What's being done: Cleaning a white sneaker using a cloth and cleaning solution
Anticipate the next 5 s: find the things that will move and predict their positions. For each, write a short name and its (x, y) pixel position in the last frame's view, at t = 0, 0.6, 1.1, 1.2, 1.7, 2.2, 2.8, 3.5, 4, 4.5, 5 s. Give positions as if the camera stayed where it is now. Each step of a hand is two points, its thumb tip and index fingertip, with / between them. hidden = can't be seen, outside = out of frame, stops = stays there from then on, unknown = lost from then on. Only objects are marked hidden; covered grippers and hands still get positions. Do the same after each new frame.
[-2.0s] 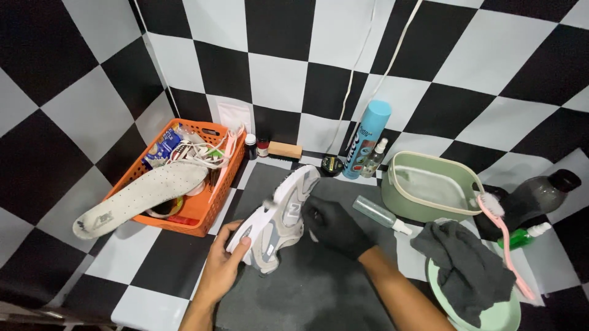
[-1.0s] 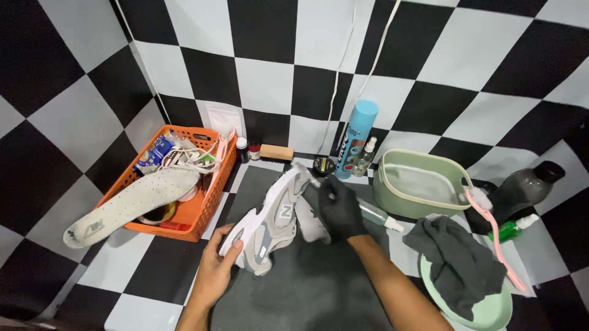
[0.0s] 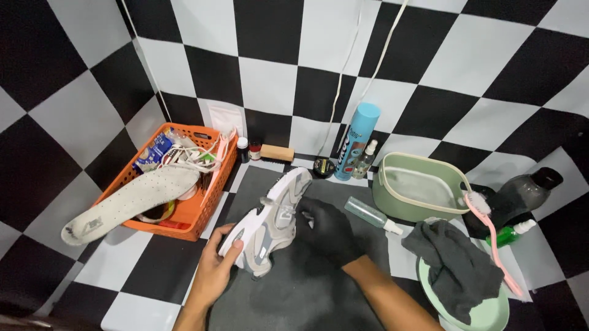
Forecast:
white toothbrush: (294, 212) (293, 216) (308, 195) (293, 216) (313, 193) (317, 195) (319, 190) (313, 192) (325, 190) (323, 194) (305, 204)
right hand: (299, 223)/(294, 224) (297, 221)/(297, 224) (312, 205)/(308, 207) (302, 215)/(302, 218) (311, 201)/(311, 202) (315, 199)/(315, 200) (320, 191)/(320, 192) (315, 191)/(319, 197) (327, 190)/(328, 196) (319, 191)/(317, 191) (309, 204)/(314, 209)

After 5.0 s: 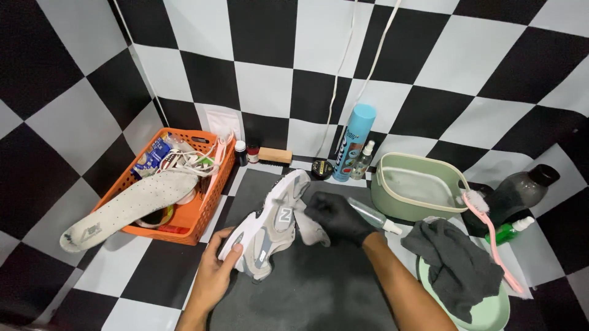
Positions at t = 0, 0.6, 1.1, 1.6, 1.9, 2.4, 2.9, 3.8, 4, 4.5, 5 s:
white toothbrush: (303, 206) (306, 210) (309, 198) (295, 217) (293, 225) (302, 202) (295, 213) (305, 204) (288, 222) (297, 204) (294, 213)
right hand: (307, 206)/(312, 211) (307, 210)/(315, 217) (306, 202)/(315, 211) (305, 217)/(314, 222) (302, 219)/(310, 225) (302, 211)/(307, 216) (298, 214)/(301, 217) (306, 205)/(316, 213) (294, 218)/(300, 224) (296, 210)/(299, 212) (297, 211)/(298, 208)

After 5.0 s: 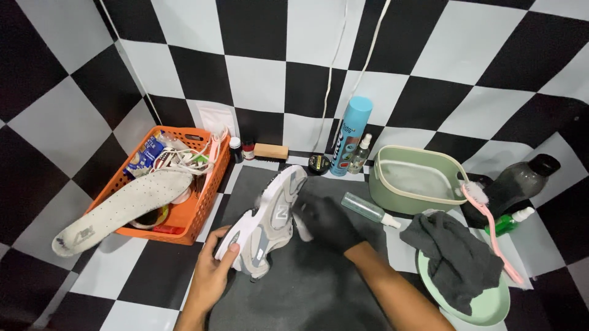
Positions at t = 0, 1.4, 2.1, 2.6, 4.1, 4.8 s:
white toothbrush: (290, 209) (291, 208) (294, 208) (300, 192) (298, 193) (316, 183)
right hand: (293, 207)/(294, 204) (292, 213)/(296, 212) (293, 217)/(298, 220) (300, 203)/(299, 197) (301, 193)/(300, 189) (319, 185)/(320, 185)

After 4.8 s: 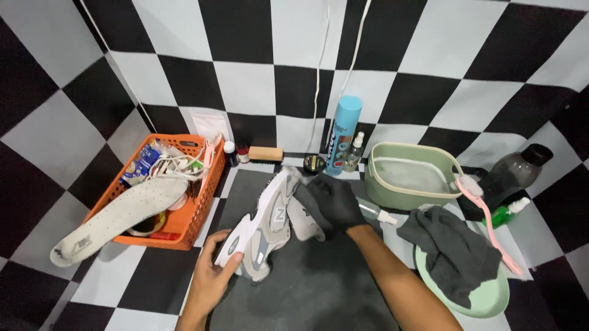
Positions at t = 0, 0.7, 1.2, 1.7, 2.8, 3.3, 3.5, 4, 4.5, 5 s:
white toothbrush: (310, 183) (301, 189) (296, 192) (295, 195) (302, 184) (301, 186) (299, 192) (302, 184) (300, 187) (286, 213)
right hand: (313, 185)/(314, 185) (302, 188)/(301, 189) (297, 191)/(294, 189) (295, 199)/(296, 202) (297, 188)/(299, 189) (299, 192)/(304, 198) (297, 196)/(296, 199) (302, 189)/(300, 187) (298, 195)/(296, 197) (288, 211)/(288, 211)

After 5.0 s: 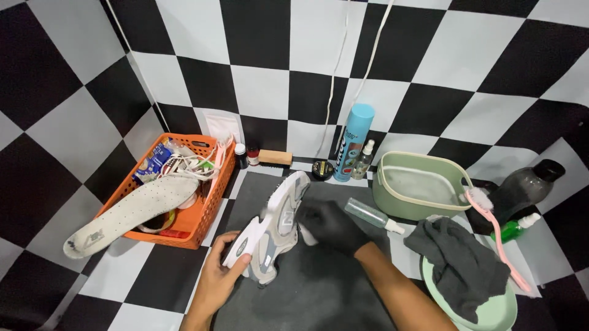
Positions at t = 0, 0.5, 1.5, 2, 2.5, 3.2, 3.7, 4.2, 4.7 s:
white toothbrush: (295, 217) (289, 224) (293, 219) (282, 236) (293, 223) (296, 214) (290, 219) (290, 221) (308, 196)
right hand: (298, 215)/(297, 215) (293, 226)/(295, 230) (295, 221)/(296, 219) (292, 234)/(291, 237) (293, 226)/(290, 227) (295, 219)/(296, 216) (295, 221)/(299, 223) (304, 217)/(296, 219) (307, 203)/(308, 205)

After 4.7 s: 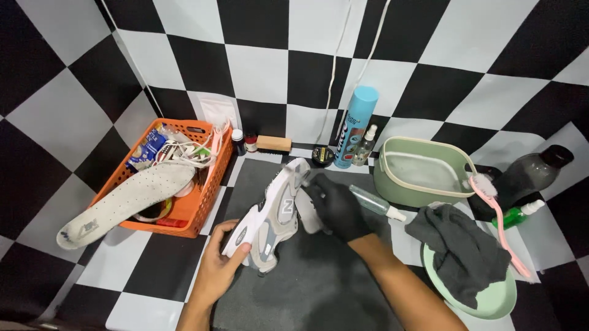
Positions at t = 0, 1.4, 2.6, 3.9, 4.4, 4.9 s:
white toothbrush: (307, 184) (319, 175) (321, 174) (289, 209) (359, 163) (371, 165)
right hand: (307, 191)/(308, 193) (322, 178)/(322, 183) (317, 178)/(322, 185) (296, 203)/(292, 204) (350, 171)/(353, 152) (337, 184)/(368, 157)

